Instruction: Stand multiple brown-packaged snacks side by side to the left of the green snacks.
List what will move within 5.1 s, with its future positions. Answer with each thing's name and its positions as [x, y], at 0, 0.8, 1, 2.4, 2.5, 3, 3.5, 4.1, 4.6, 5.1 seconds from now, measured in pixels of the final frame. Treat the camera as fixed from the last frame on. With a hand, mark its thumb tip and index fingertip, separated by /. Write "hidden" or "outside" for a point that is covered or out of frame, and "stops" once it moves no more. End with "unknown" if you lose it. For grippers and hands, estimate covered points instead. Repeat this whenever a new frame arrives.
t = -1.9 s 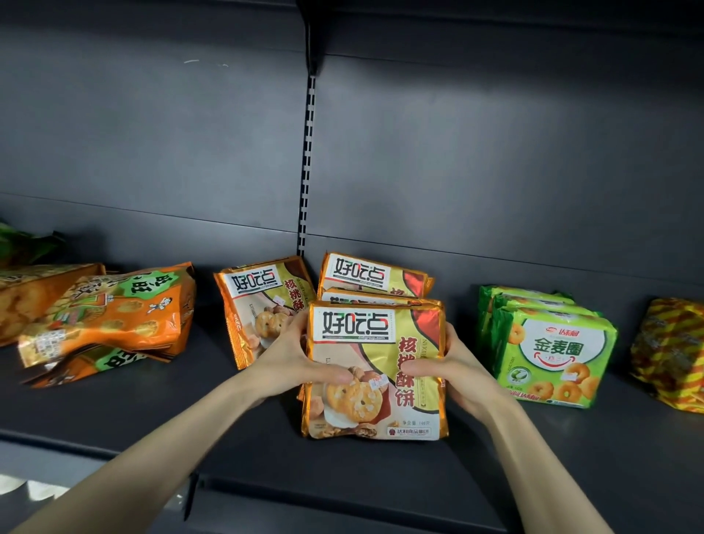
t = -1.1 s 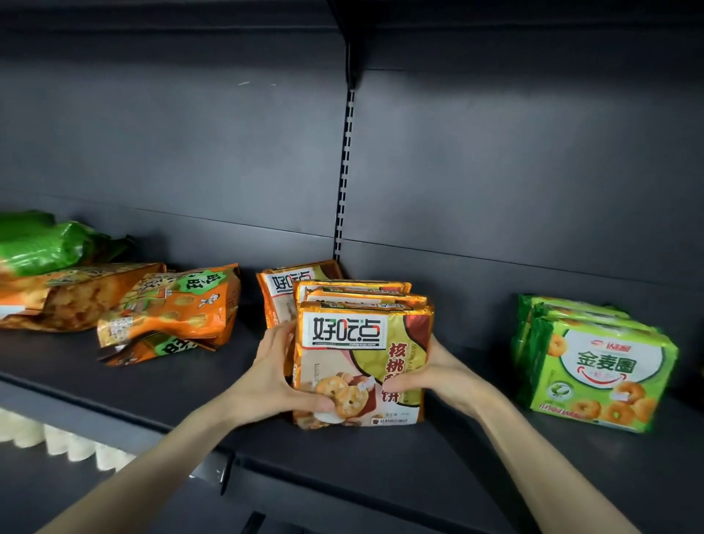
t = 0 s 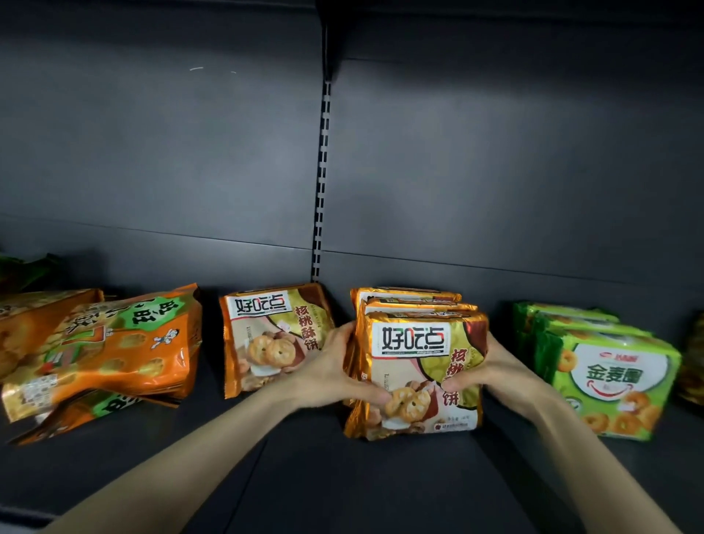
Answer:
bunch of brown walnut biscuit packs: [421, 374] [429, 354] [431, 356] [448, 368] [448, 368] [448, 368] [440, 309] [440, 311] [416, 321] [416, 321]
brown walnut biscuit pack: [404, 296] [427, 288] [432, 291] [433, 295] [433, 295] [433, 295] [429, 288] [427, 287] [402, 303] [402, 303]
brown walnut biscuit pack: [277, 337] [277, 337] [289, 373] [377, 456] [416, 445] [438, 387] [443, 374] [451, 376] [450, 377] [446, 373]
left hand: [395, 399]/[362, 315] [378, 377]/[366, 339] [333, 387]/[328, 346] [335, 460]/[308, 384] [364, 444]/[342, 382] [409, 434]/[371, 332] [409, 422]/[392, 329] [421, 420]/[399, 345] [419, 413]/[392, 376] [384, 440]/[367, 407]
right hand: [444, 397]/[440, 325] [445, 374]/[476, 308] [456, 382]/[475, 332] [411, 441]/[431, 390] [442, 433]/[459, 389] [458, 428]/[481, 347] [463, 418]/[471, 337] [471, 416]/[470, 348] [486, 421]/[482, 387] [501, 461]/[502, 437]

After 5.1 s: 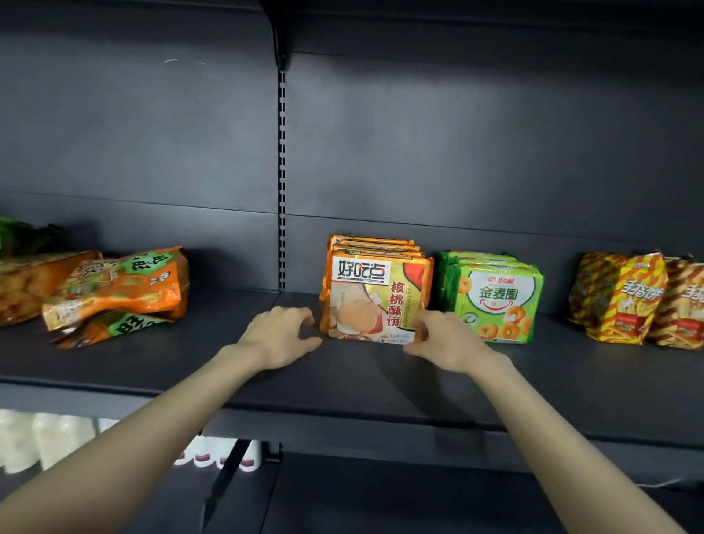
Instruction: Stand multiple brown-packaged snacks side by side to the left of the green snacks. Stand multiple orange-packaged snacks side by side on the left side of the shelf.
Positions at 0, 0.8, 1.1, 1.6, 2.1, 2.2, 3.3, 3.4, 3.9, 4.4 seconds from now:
pair of orange snack bags: [119, 294] [119, 294] [123, 291] [159, 292] [174, 297] [179, 298] [218, 302] [215, 302] [223, 305] [233, 298]
orange snack bag: [33, 286] [33, 286] [33, 286] [32, 293] [49, 301] [58, 300] [142, 299] [141, 299] [142, 290] [129, 289]
left hand: [323, 334]/[314, 318] outside outside [1, 298]/outside [5, 303]/[18, 272] [6, 300]/[23, 267] [13, 270]/outside [28, 272]/outside [42, 287]/outside [2, 299]/outside
right hand: [404, 345]/[409, 333] [97, 334]/[121, 305] [59, 315]/[94, 286] [92, 282]/[169, 270] [118, 285]/[175, 271] [123, 285]/[178, 272] [162, 278]/[194, 235] [161, 281]/[184, 232] [154, 280]/[256, 259] [170, 296]/[227, 281]

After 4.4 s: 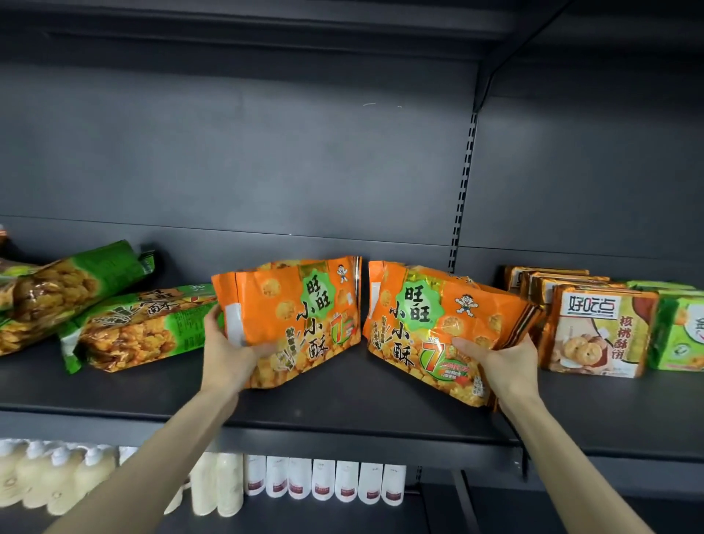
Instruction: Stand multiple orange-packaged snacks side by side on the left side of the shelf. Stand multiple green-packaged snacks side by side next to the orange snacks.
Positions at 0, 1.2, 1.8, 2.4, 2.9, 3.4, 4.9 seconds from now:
pair of orange snack bags: [442, 333] [365, 264] [353, 257] [359, 257] stops
orange snack bag: [290, 322] [317, 315] [351, 311] [359, 311] [359, 309] [361, 310] [375, 311]
green snack bag: [143, 327] [143, 327] [143, 327] [143, 327] [143, 327] [143, 327] [108, 325]
left hand: [283, 345]/[230, 301] [282, 316]/[277, 301] [315, 323]/[306, 288] [321, 317]/[317, 298] [322, 327]/[320, 309] [320, 331]/[293, 315] [41, 334]/[31, 313]
right hand: [450, 339]/[485, 321] [419, 275]/[415, 278] [388, 327]/[399, 288] [397, 326]/[406, 292] [395, 331]/[396, 304] [396, 331]/[397, 307] [181, 339]/[203, 313]

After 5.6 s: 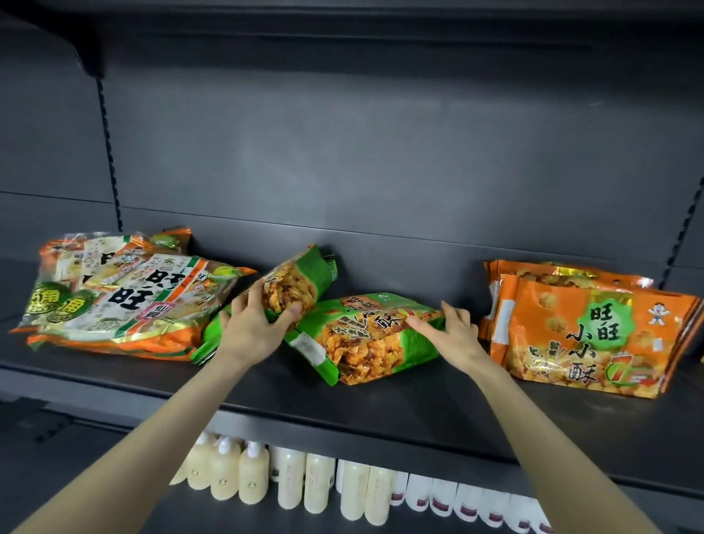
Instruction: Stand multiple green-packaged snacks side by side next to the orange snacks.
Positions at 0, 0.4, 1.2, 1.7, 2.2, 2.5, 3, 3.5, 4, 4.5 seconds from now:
green snack bag: [366, 336] [373, 338] [384, 350] [384, 350] [382, 355] [380, 320] [378, 270] [378, 261] [383, 253] [382, 251]
green snack bag: [275, 299] [280, 300] [353, 288] [355, 289] [363, 286] [364, 295] [373, 325] [379, 321] [388, 318] [381, 308]
left hand: [297, 301]/[257, 276] [278, 291]/[271, 291] [315, 297]/[318, 307] [331, 306]/[287, 277] [326, 326]/[310, 274] [331, 348]/[325, 299] [345, 345]/[339, 313] [340, 304]/[333, 296] [359, 323]/[343, 297] [350, 328]/[328, 289]
right hand: [409, 316]/[440, 300] [410, 324]/[438, 323] [458, 285]/[447, 304] [448, 279]/[440, 298] [443, 294]/[426, 295] [444, 330]/[430, 298] [426, 358]/[425, 323] [428, 311]/[445, 297] [425, 332]/[430, 303] [415, 337]/[437, 291]

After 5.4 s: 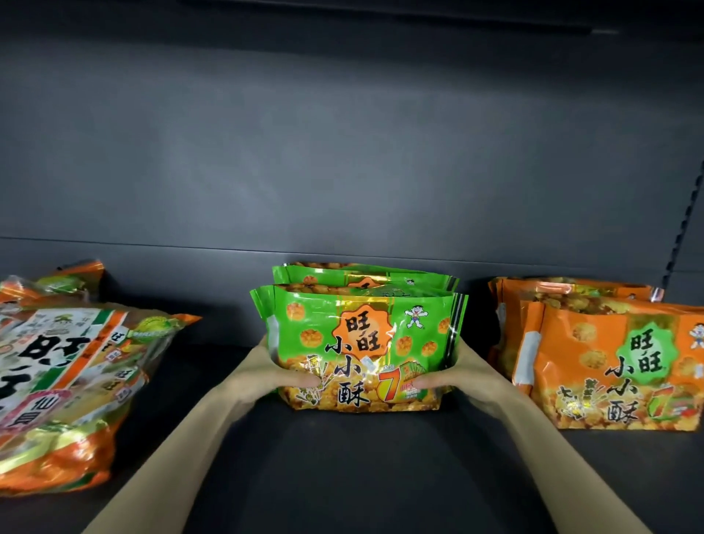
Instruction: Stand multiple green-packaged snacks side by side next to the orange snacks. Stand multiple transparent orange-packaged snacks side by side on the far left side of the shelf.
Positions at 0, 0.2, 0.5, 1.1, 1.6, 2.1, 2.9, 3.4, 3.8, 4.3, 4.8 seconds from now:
green snack bag: [365, 276] [384, 278] [391, 277] stops
green snack bag: [361, 349] [378, 351] [385, 347] [383, 347] [394, 348] stops
clear and orange rice cracker bag: [55, 391] [55, 391] [55, 391] [55, 391] [55, 391] [55, 391] [22, 379] [84, 341] [105, 316] [121, 302] [121, 311]
clear and orange rice cracker bag: [46, 287] [46, 287] [46, 287] [46, 287] [46, 287] [46, 287] outside outside outside [29, 299] [125, 225]
left hand: [325, 394]/[306, 330] [332, 402]/[325, 343] [348, 382]/[311, 337] [312, 369]/[296, 368] [267, 406]/[258, 359] outside outside outside outside [35, 314]/[49, 287] [73, 342]/[75, 307]
right hand: [411, 395]/[418, 335] [426, 392]/[431, 335] [433, 389]/[441, 337] [457, 382]/[480, 354] [381, 382]/[381, 336] [106, 396]/[131, 353] [51, 375]/[148, 310] [120, 339]/[191, 287] [145, 316]/[185, 294] [158, 305]/[184, 289] [130, 350]/[203, 296]

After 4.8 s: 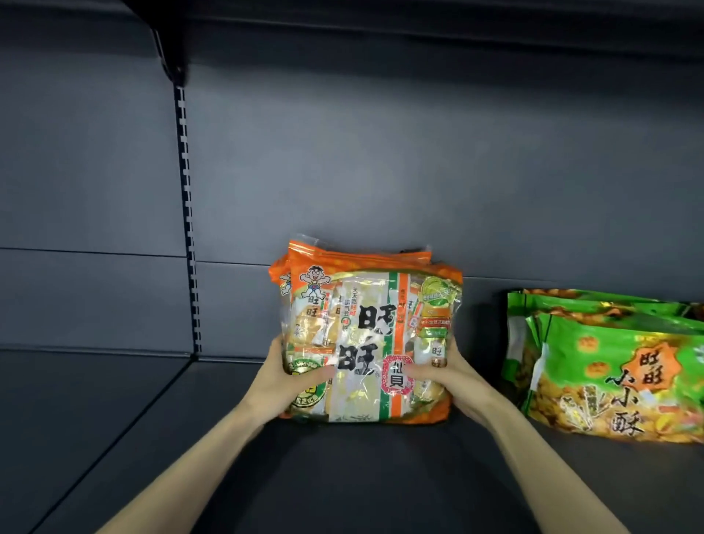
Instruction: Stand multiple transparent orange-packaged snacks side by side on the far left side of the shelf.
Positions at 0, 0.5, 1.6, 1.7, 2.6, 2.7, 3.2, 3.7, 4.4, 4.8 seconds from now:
clear and orange rice cracker bag: [372, 339] [379, 332] [377, 333] [377, 332] [377, 330] [377, 329] [328, 336] [309, 335] [303, 328] [303, 331]
clear and orange rice cracker bag: [352, 252] [291, 271] [366, 254] [365, 253] [367, 252] [367, 250] [323, 251] [307, 250] stops
left hand: [335, 371]/[305, 334] [342, 370]/[290, 312] [322, 388]/[303, 360] [321, 381]/[301, 354] [331, 364]/[320, 342] [328, 362]/[318, 339] [274, 372]/[271, 344] [258, 368]/[254, 314] [260, 386]/[239, 323] [265, 394]/[234, 333]
right hand: [397, 379]/[422, 322] [404, 371]/[433, 313] [411, 374]/[434, 336] [414, 369]/[436, 339] [415, 317]/[415, 313] [416, 314]/[415, 310] [373, 310]/[374, 306] [348, 307]/[357, 294] [333, 360]/[346, 307] [327, 348]/[341, 322]

